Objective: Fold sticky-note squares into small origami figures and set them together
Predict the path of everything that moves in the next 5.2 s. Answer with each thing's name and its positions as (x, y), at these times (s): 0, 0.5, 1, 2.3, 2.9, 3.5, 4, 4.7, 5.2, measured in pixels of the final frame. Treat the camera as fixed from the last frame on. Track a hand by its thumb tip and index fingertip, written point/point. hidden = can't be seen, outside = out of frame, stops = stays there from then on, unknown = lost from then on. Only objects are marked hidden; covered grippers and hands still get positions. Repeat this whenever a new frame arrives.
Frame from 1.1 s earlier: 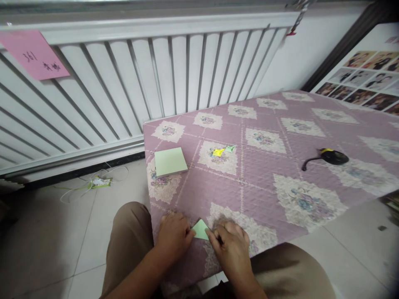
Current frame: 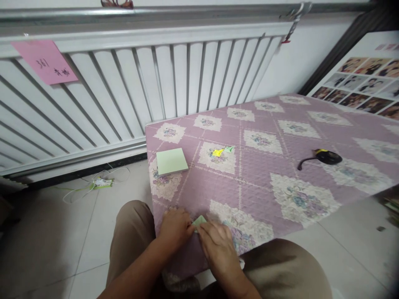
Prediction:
folded green sticky note: (198, 223) (198, 224) (197, 225) (203, 228) (200, 226) (197, 227) (198, 225) (192, 215) (197, 230)
left hand: (192, 225)/(188, 228) (187, 225)/(185, 225) (186, 225)/(185, 225) (195, 241)/(201, 233) (187, 241)/(191, 232) (188, 232)/(192, 229) (190, 227)/(190, 229) (194, 220)/(195, 210) (193, 223)/(201, 223)
right hand: (204, 232)/(197, 226) (198, 240)/(193, 229) (201, 239)/(195, 233) (223, 248)/(217, 237) (206, 247)/(199, 234) (203, 234)/(198, 228) (203, 233)/(199, 230) (202, 223)/(199, 228) (204, 227)/(200, 230)

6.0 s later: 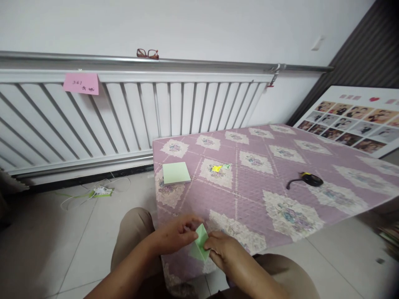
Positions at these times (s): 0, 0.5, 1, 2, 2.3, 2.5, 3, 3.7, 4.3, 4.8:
folded green sticky note: (200, 243) (202, 241) (203, 234) (205, 236) (206, 240) (206, 241) (207, 241) (202, 236) (206, 242) (206, 242)
left hand: (197, 237)/(204, 224) (197, 243)/(193, 242) (205, 233)/(203, 228) (208, 244)/(208, 252) (207, 252)/(207, 258) (205, 254)/(206, 260) (204, 252)/(206, 256) (195, 233)/(190, 239) (193, 247)/(191, 253) (202, 259)/(206, 250)
right hand: (211, 249)/(204, 256) (207, 236)/(213, 251) (208, 230)/(212, 242) (210, 228)/(211, 237) (210, 229)/(214, 239) (211, 231)/(214, 239) (210, 228)/(214, 235) (208, 232)/(212, 243) (207, 229)/(212, 237) (208, 231)/(208, 235)

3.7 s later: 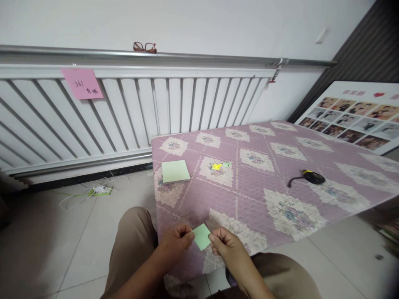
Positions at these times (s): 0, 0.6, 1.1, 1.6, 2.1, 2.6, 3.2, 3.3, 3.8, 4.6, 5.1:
left hand: (195, 233)/(190, 240) (193, 247)/(190, 254) (201, 259)/(206, 250) (206, 271)/(209, 247) (198, 276)/(206, 251) (197, 285)/(206, 252) (199, 259)/(202, 241) (198, 243)/(201, 237) (201, 239)/(202, 234) (201, 237)/(200, 238) (199, 237)/(197, 240)
right hand: (208, 232)/(212, 243) (207, 229)/(212, 237) (208, 230)/(208, 234) (203, 266)/(199, 238) (204, 270)/(200, 236) (209, 266)/(207, 241) (212, 245)/(210, 233) (212, 245)/(209, 233) (212, 242)/(212, 242) (211, 242)/(211, 246) (212, 242)/(210, 247)

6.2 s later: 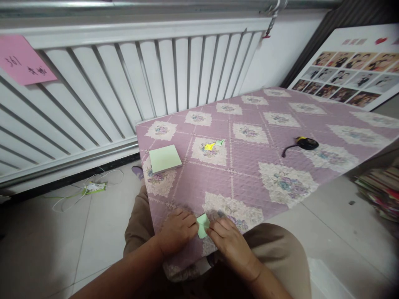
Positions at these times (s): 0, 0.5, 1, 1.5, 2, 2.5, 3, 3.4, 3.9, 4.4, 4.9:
left hand: (196, 228)/(195, 229) (196, 230)/(199, 226) (196, 240)/(202, 228) (197, 245)/(201, 230) (194, 239)/(198, 226) (197, 223)/(195, 226) (197, 226)/(197, 219) (197, 227)/(198, 223) (197, 228)/(197, 228) (194, 222)/(193, 224) (189, 229)/(189, 234)
right hand: (209, 234)/(205, 232) (207, 235)/(204, 233) (214, 240)/(205, 233) (202, 247)/(200, 230) (203, 251)/(199, 234) (207, 241)/(200, 234) (210, 229)/(210, 223) (210, 230)/(207, 224) (209, 229)/(207, 231) (207, 223)/(202, 224) (206, 230)/(200, 231)

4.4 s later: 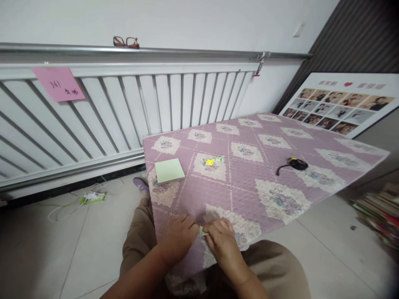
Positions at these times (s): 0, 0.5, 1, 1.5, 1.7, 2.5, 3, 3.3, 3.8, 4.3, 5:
folded green sticky note: (202, 232) (198, 239) (198, 236) (197, 236) (196, 236) (197, 236) (197, 236) (198, 236) (200, 236) (201, 235) (197, 234)
left hand: (196, 232)/(194, 234) (191, 240)/(190, 245) (190, 239)/(190, 244) (190, 236)/(188, 241) (191, 235)/(187, 240) (191, 235)/(187, 236) (190, 234)/(187, 234) (194, 236)/(192, 237) (196, 246)/(199, 242) (197, 245)/(200, 242) (187, 249)/(192, 240)
right hand: (207, 233)/(203, 233) (207, 242)/(201, 242) (205, 239)/(204, 243) (203, 234)/(207, 242) (203, 234)/(207, 242) (203, 234)/(208, 242) (203, 234)/(208, 242) (203, 234)/(208, 242) (212, 247)/(205, 239) (210, 250)/(204, 242) (198, 259)/(194, 240)

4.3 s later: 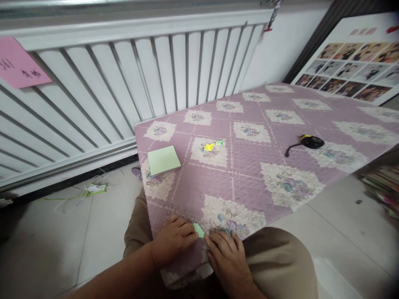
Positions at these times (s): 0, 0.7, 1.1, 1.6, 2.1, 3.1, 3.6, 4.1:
left hand: (194, 241)/(197, 237) (183, 246)/(190, 236) (182, 245)/(188, 235) (180, 247)/(188, 234) (180, 247)/(189, 235) (189, 235)/(190, 231) (186, 238)/(190, 238) (186, 238)/(189, 238)
right hand: (209, 246)/(202, 238) (196, 256)/(191, 237) (193, 255)/(190, 236) (191, 258)/(194, 238) (212, 251)/(207, 239) (201, 236)/(201, 238) (202, 242)/(199, 234) (200, 239)/(196, 238)

